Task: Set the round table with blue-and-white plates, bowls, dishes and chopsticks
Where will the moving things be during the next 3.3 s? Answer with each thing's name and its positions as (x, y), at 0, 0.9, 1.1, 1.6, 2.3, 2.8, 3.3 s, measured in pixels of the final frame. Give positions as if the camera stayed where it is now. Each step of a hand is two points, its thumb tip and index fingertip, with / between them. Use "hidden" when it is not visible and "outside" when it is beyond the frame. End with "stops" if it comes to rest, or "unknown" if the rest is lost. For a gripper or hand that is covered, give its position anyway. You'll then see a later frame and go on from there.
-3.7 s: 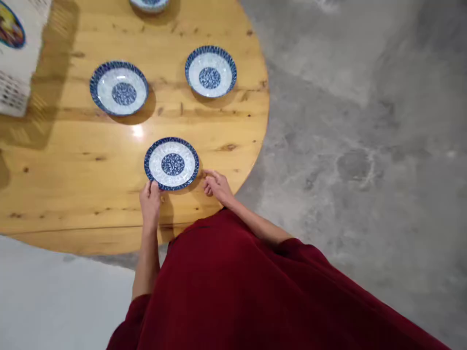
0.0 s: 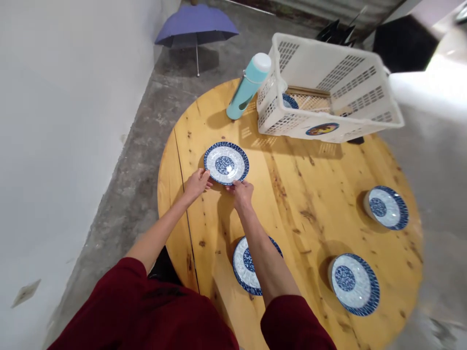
blue-and-white plate: (226, 163) (222, 157) (225, 158) (228, 153) (226, 152) (230, 147) (243, 155)
left hand: (210, 171)/(209, 177) (207, 163)/(203, 169) (209, 160)/(205, 165) (212, 157)/(209, 161) (211, 156)/(207, 159) (212, 154)/(211, 156) (221, 195)/(222, 192)
right hand: (232, 181)/(233, 181) (238, 258)/(234, 251) (247, 288)/(240, 279) (247, 294)/(241, 285) (246, 298)/(239, 288) (236, 292)/(232, 282) (240, 313)/(235, 300)

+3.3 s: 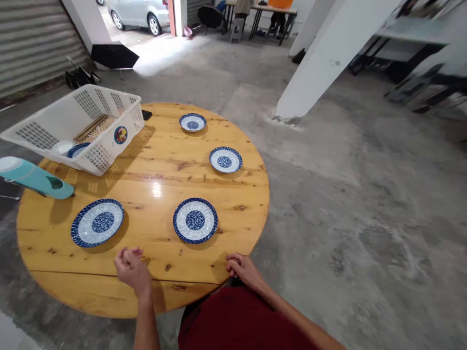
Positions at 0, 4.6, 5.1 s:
left hand: (128, 252)/(128, 249) (206, 113)/(208, 117) (195, 111)/(198, 114)

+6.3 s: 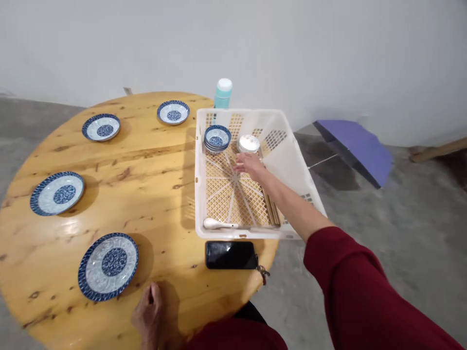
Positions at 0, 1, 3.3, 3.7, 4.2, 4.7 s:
blue-and-white bowl: (217, 137) (220, 144) outside outside outside outside
stack of blue-and-white bowls: (217, 143) (220, 148) outside (176, 342) outside outside
left hand: (152, 286)/(156, 295) (153, 290)/(159, 299) (200, 319)/(209, 282) (165, 348)/(165, 301) outside/(136, 344) outside
right hand: (235, 155)/(237, 156) (220, 155)/(219, 149) unknown

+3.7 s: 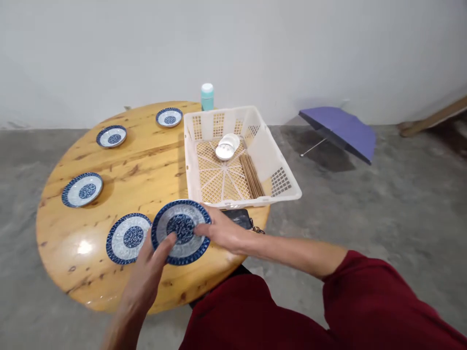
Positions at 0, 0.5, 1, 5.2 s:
blue-and-white bowl: (182, 231) (165, 284) outside (138, 186)
stack of blue-and-white bowls: (182, 234) (165, 286) outside (143, 167)
left hand: (174, 231)/(174, 225) (157, 288)/(157, 282) outside (115, 180)/(125, 177)
right hand: (195, 233)/(182, 216) (175, 278)/(164, 266) outside unknown

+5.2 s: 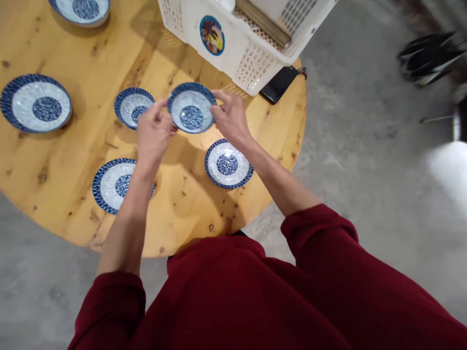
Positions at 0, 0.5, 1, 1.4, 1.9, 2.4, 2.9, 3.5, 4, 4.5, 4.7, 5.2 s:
blue-and-white bowl: (192, 108) (231, 159) (232, 163) (232, 163) (232, 164) (227, 168) stops
blue-and-white bowl: (134, 107) (134, 107) (134, 107) (134, 107) (134, 107) (134, 107) (134, 107) (134, 107) (134, 107) (134, 107) (141, 115) (138, 116)

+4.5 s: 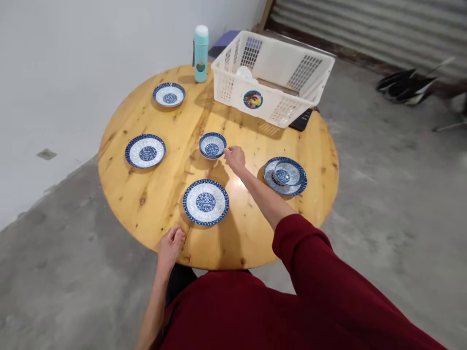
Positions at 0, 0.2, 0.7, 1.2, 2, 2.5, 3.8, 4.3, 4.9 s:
blue-and-white bowl: (212, 146) (213, 144) (211, 145) (211, 164) (210, 201) (205, 201) stops
left hand: (181, 227)/(183, 227) (175, 218)/(178, 218) (149, 195)/(156, 196) (178, 174)/(183, 175) (201, 193)/(202, 197) (199, 193)/(206, 193) (185, 185)/(190, 187) (170, 196)/(177, 198) (153, 203)/(161, 203)

